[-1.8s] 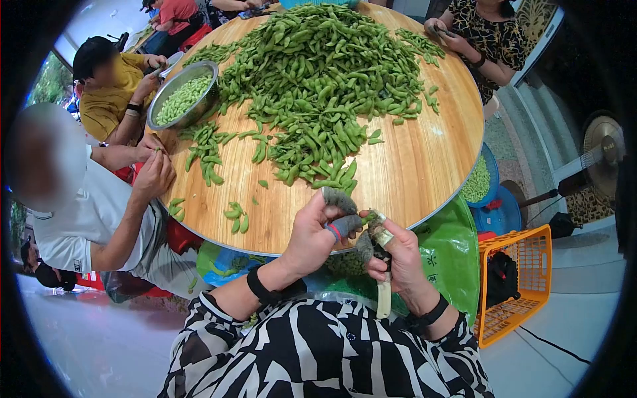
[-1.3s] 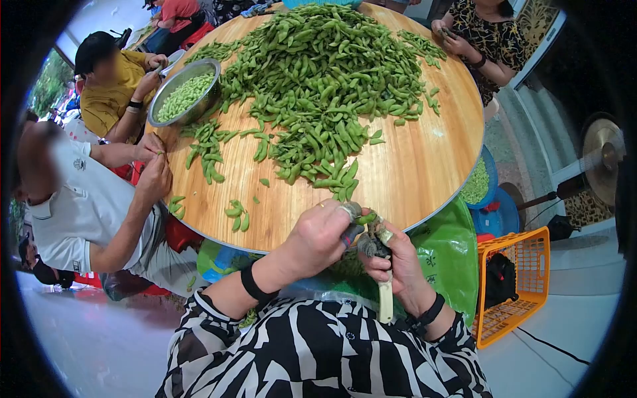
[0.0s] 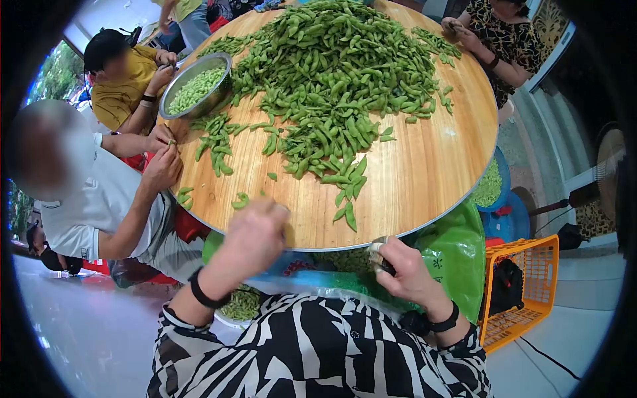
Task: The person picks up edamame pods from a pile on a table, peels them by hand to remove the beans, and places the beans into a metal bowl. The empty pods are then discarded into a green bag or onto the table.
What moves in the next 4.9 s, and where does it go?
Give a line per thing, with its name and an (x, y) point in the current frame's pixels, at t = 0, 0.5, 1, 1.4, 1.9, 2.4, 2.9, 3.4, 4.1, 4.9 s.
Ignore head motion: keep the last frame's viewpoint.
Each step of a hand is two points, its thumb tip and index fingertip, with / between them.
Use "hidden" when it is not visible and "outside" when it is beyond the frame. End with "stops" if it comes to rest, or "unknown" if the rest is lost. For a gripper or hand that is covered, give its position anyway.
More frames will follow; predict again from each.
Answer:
small knife with cream handle: (384, 264) (391, 269) (378, 259) (376, 259) (380, 243) (382, 260) (392, 265) (388, 262) (383, 263) (390, 270)
green edamame pod: (339, 213) (339, 209) (361, 213) (358, 215) (368, 226) hidden hidden hidden hidden hidden
green edamame pod: hidden hidden hidden hidden hidden (335, 177) (332, 176) (378, 206) (369, 214) (369, 225)
left hand: (287, 236)/(288, 228) (335, 212)/(337, 202) (356, 216)/(361, 211) (345, 218)/(356, 209) (362, 218)/(369, 221) (286, 241)/(291, 234) (325, 182)/(330, 172) (369, 211)/(374, 208) (357, 216)/(364, 207) (340, 223)/(363, 197)
right hand: (382, 271)/(378, 253) (384, 241)/(369, 224) (375, 230)/(362, 206) (370, 231)/(356, 212) (375, 242)/(370, 216) (378, 263)/(379, 255) (389, 242)/(375, 227) (387, 225)/(370, 205) (381, 225)/(364, 209) (386, 215)/(371, 218)

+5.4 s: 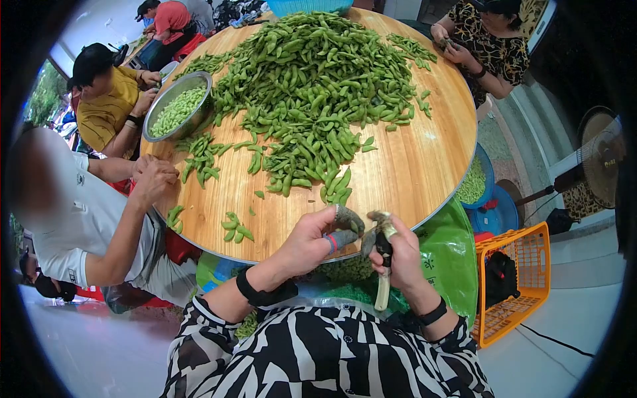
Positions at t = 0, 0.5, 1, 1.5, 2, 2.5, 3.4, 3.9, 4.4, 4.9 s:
small knife with cream handle: (385, 267) (383, 275) (389, 281) (387, 286) (381, 282) (374, 277) (394, 274) (393, 277) stops
left hand: (353, 240)/(362, 227) (357, 234)/(362, 222) (352, 239)/(361, 235) (343, 243)/(359, 231) (348, 240)/(359, 224) (349, 243)/(343, 233) (335, 242)/(336, 235) (328, 251)/(341, 247) (341, 239)/(341, 228) (343, 255)/(356, 242)
right hand: (384, 230)/(366, 223) (378, 243)/(361, 223) (380, 249)/(361, 233) (378, 246)/(357, 230) (375, 242)/(356, 225) (362, 248)/(349, 226) (382, 240)/(368, 223) (387, 239)/(371, 222) (383, 244)/(369, 228) (379, 247)/(367, 230)

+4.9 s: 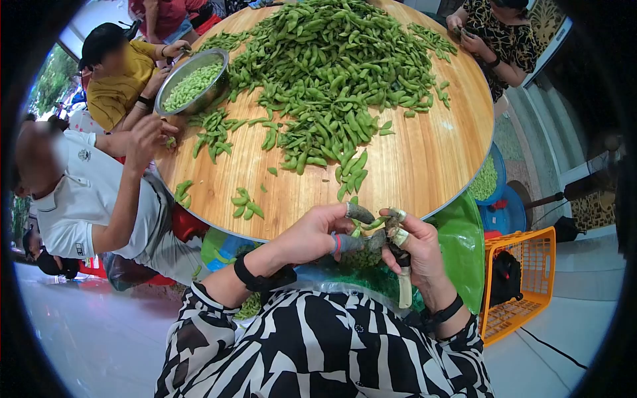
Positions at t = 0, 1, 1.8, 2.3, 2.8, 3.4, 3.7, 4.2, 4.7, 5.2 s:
small knife with cream handle: (404, 266) (374, 256) (383, 243) (391, 257) (386, 230) (380, 236) (376, 244) (378, 254) (401, 269) (404, 261)
green edamame pod: (372, 225) (362, 231) (359, 240) (365, 234) (364, 232) (361, 236) (355, 240) hidden hidden hidden
left hand: (356, 237)/(370, 224) (347, 232)/(354, 206) (337, 248)/(352, 206) (340, 255)/(356, 226) (358, 239)/(363, 224) (349, 245)/(357, 233) (350, 250)/(362, 239) (255, 278)/(253, 269) (333, 173)/(342, 164) (355, 171)/(353, 156)
right hand: (394, 232)/(382, 213) (374, 258)/(369, 239) (374, 250)/(381, 243) (370, 232)/(368, 227) (374, 235)/(376, 221) (371, 242)/(373, 229) (368, 248)/(371, 236) (377, 265)/(365, 245) (404, 229)/(393, 232) (409, 225)/(390, 217)

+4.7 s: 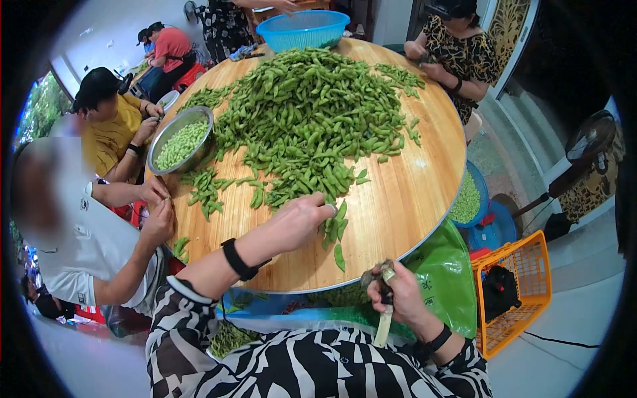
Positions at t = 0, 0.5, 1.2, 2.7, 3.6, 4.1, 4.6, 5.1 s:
small knife with cream handle: (386, 303) (388, 296) (380, 292) (370, 290) (376, 298) (372, 269) (372, 266) (376, 287)
green edamame pod: hidden (335, 214) (370, 246) (353, 244) (352, 257) (356, 264) (359, 265) (343, 298)
left hand: (316, 225)/(323, 217) (334, 223)/(331, 210) (362, 246)/(366, 241) (346, 245)/(349, 236) (348, 268)/(352, 254) (348, 264)/(349, 268) (352, 262)/(353, 271) (331, 304)/(335, 298)
right hand: (385, 268)/(375, 272) (389, 264)/(371, 259) (382, 259)/(369, 236) (365, 262)/(351, 239) (367, 265)/(347, 250) (356, 278)/(357, 254) (353, 277)/(363, 262) (370, 296)/(371, 284)

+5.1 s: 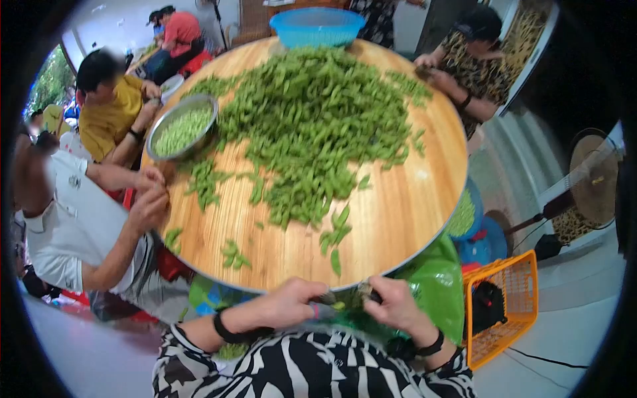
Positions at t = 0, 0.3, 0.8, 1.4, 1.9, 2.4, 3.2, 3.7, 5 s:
small knife with cream handle: (372, 295) (370, 295) (375, 310) (368, 306) (367, 306) (366, 310) (369, 273) (366, 283) (360, 303)
green edamame pod: (335, 263) (335, 263) (333, 258) (351, 262) (349, 269) (347, 264) (350, 278) (348, 278) hidden
left hand: (327, 309)/(331, 304) (246, 307)/(247, 301) (331, 261)/(333, 249) (346, 266)/(341, 243) (336, 261)/(337, 244) (335, 271)/(343, 257) (342, 279)/(352, 273) (338, 275)/(344, 264) (231, 318)/(226, 309)
right hand: (365, 303)/(367, 292) (366, 295)/(367, 290) (376, 279)/(358, 274) (369, 274)/(349, 257) (363, 275)/(344, 258) (365, 269)/(345, 257) (358, 277)/(359, 268) (357, 286)/(361, 277) (361, 308)/(354, 300)

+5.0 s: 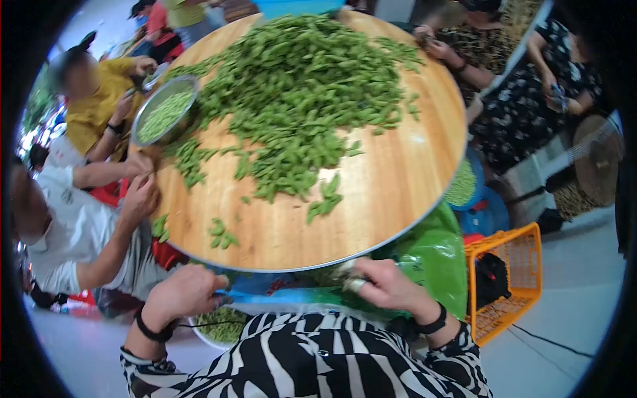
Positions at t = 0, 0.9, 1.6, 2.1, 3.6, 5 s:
small knife with cream handle: (353, 279) (372, 274) (365, 271) (368, 271) (360, 244) (371, 286)
green edamame pod: hidden (341, 185) (354, 221) (354, 225) (343, 245) hidden
left hand: (219, 300)/(214, 291) (336, 204)/(335, 194) (347, 226)/(352, 215) (344, 229)/(348, 220) (337, 242)/(335, 251) (331, 186)/(322, 180)
right hand: (354, 284)/(347, 275) (372, 244)/(355, 225) (368, 239)/(354, 215) (366, 238)/(349, 220) (342, 254)/(350, 244) (373, 251)/(357, 253)

